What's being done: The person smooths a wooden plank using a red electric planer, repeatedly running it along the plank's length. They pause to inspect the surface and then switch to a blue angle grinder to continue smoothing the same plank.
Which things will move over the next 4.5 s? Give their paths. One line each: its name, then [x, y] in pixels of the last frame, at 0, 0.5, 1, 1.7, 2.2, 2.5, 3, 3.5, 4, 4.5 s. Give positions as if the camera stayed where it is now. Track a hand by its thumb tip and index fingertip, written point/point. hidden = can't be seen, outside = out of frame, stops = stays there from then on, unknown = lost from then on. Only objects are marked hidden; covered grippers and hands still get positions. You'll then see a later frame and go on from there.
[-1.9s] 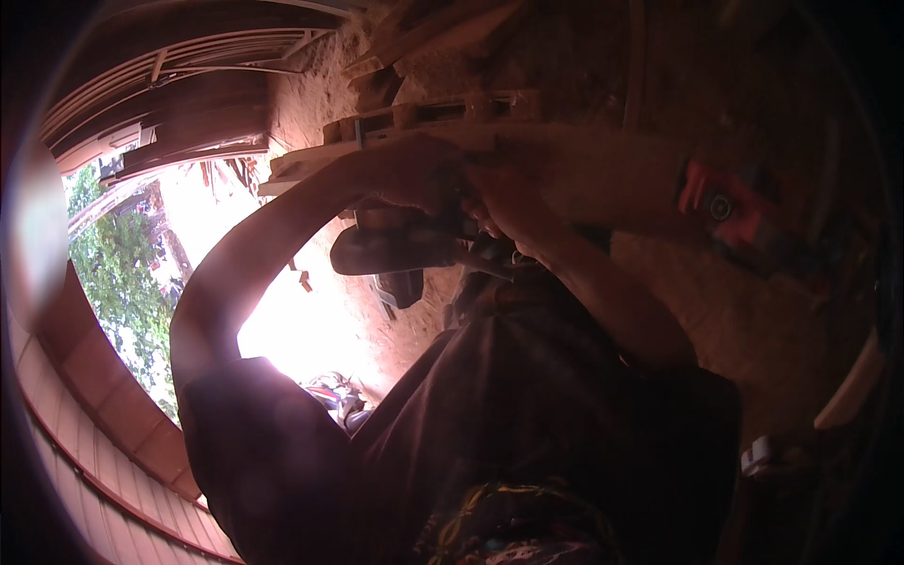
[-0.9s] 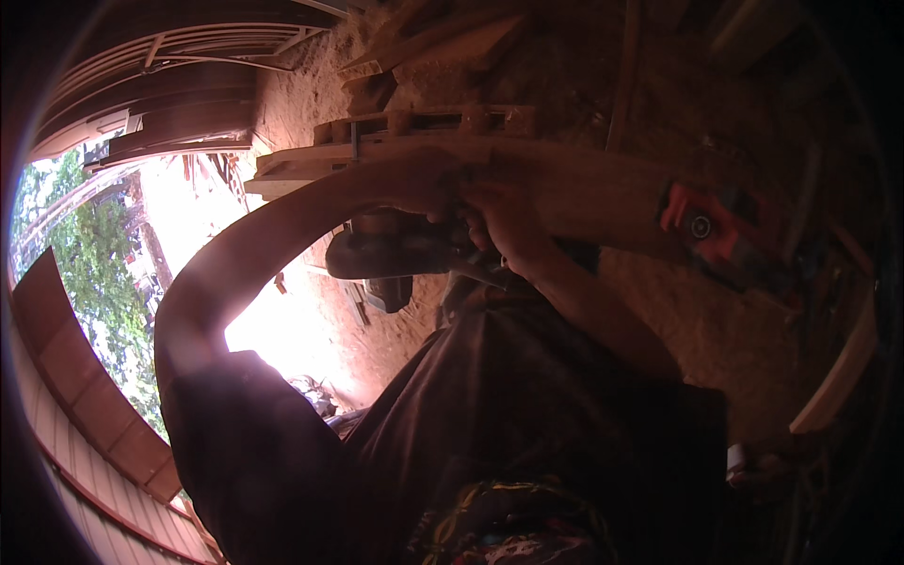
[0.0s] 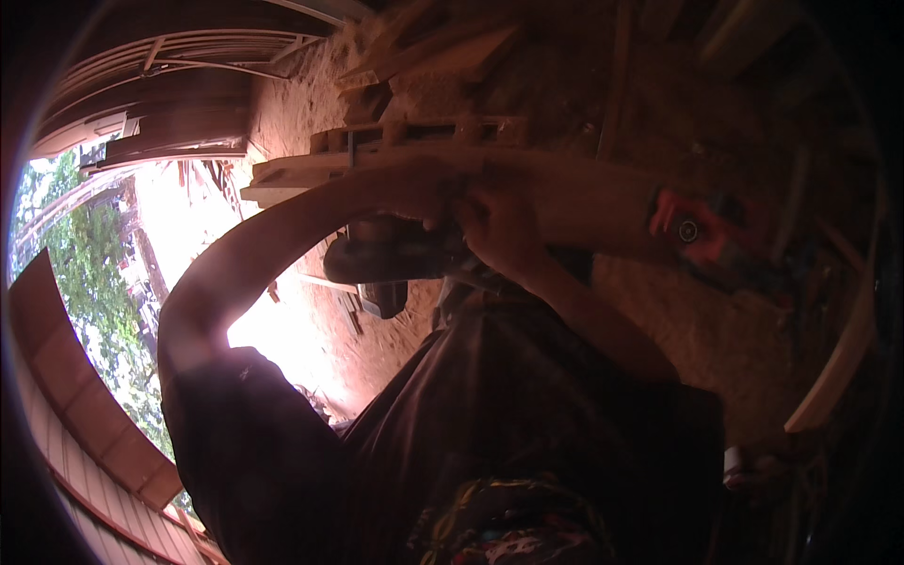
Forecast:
blue and silver circular saw: [403, 246] [378, 263] [395, 229] [570, 295] [558, 359] [546, 347] [568, 318] [574, 294] [549, 320] [560, 321]
red electric planer: [705, 237] [705, 237] [705, 237] [705, 237] [705, 237] [705, 237] [736, 262] [740, 252] [720, 265] [720, 265]
left hand: [423, 229]/[454, 201] [457, 216]/[478, 194] [526, 224]/[533, 173] [474, 264]/[468, 251] [642, 298]/[639, 256] [638, 300]/[639, 249] [681, 245]/[686, 223] [690, 237]/[689, 212] [655, 247]/[637, 219] [657, 247]/[634, 225]
right hand: [459, 208]/[461, 199] [390, 290]/[386, 257] [434, 259]/[427, 231] [579, 334]/[590, 305] [554, 375]/[564, 329] [543, 364]/[545, 317] [538, 368]/[545, 324] [545, 366]/[540, 321] [557, 364]/[563, 333] [574, 358]/[576, 321]

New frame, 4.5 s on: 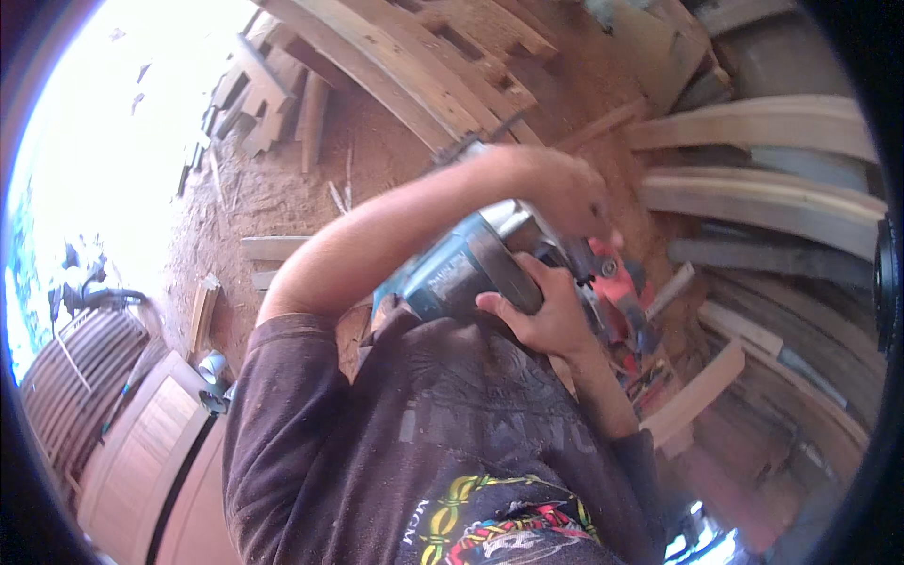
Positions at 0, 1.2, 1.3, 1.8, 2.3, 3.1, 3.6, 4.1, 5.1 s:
blue and silver circular saw: [483, 257] [495, 243] [493, 239] [498, 236] [495, 239] [492, 244] [488, 241] [486, 241] [484, 235]
left hand: [612, 244]/[583, 223] [524, 147]/[495, 102] [515, 141]/[465, 104] [510, 139]/[431, 111] [513, 135]/[432, 107] [509, 141]/[401, 107] [507, 140]/[401, 109] [505, 137]/[421, 105] [502, 133]/[434, 110]

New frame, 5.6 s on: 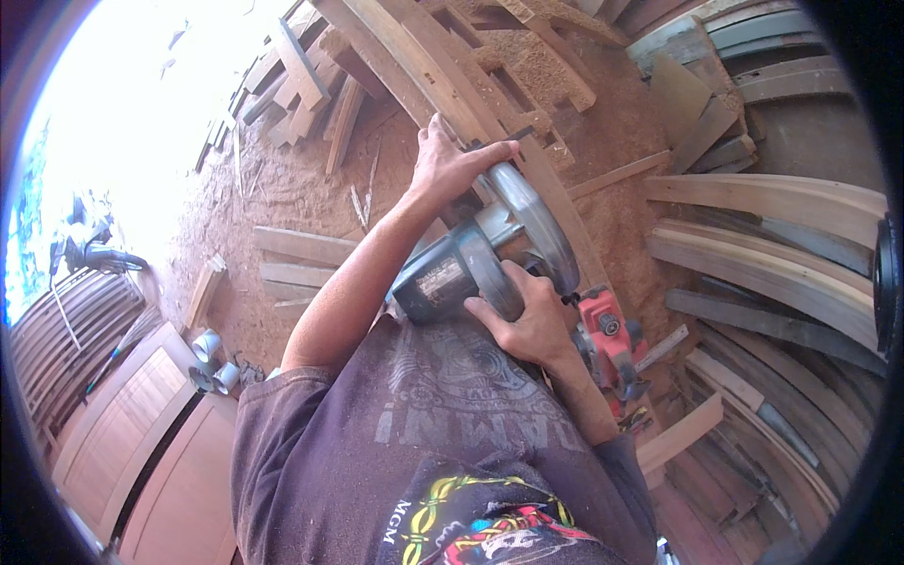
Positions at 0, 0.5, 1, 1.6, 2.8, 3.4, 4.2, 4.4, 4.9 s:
blue and silver circular saw: [484, 249] [482, 246] [478, 239] [474, 235] [457, 226] [450, 214] [446, 205] stops
left hand: [513, 151]/[450, 124] [509, 148]/[449, 124] [503, 144]/[454, 128] [494, 137]/[425, 114] [473, 129]/[412, 111] [462, 120]/[407, 106] [462, 113]/[405, 97] [458, 110]/[405, 96] [461, 104]/[437, 119]
right hand: [472, 303]/[485, 277] [467, 301]/[480, 271] [463, 297]/[479, 271] [453, 289]/[469, 264] [435, 288]/[451, 258] [431, 276]/[449, 243] [426, 262]/[439, 230] [424, 260]/[439, 229] [423, 251]/[438, 227]

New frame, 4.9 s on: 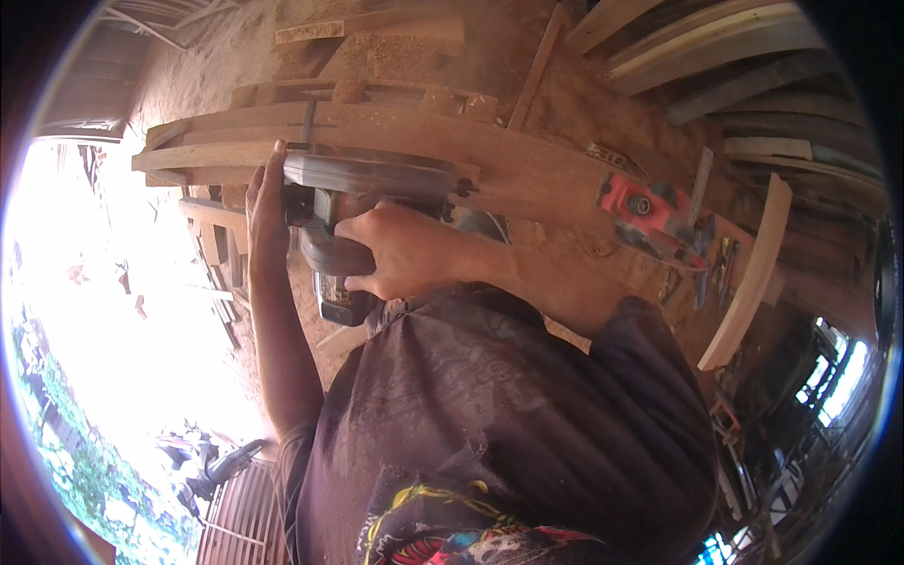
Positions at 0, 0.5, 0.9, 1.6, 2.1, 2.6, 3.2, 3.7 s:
blue and silver circular saw: [346, 218] [343, 211] [343, 199] [346, 214] [347, 220] [348, 222] [352, 219] [340, 215]
left hand: [280, 145]/[292, 168] [279, 174]/[290, 163] [296, 177]/[291, 159] [288, 190]/[269, 167] stops

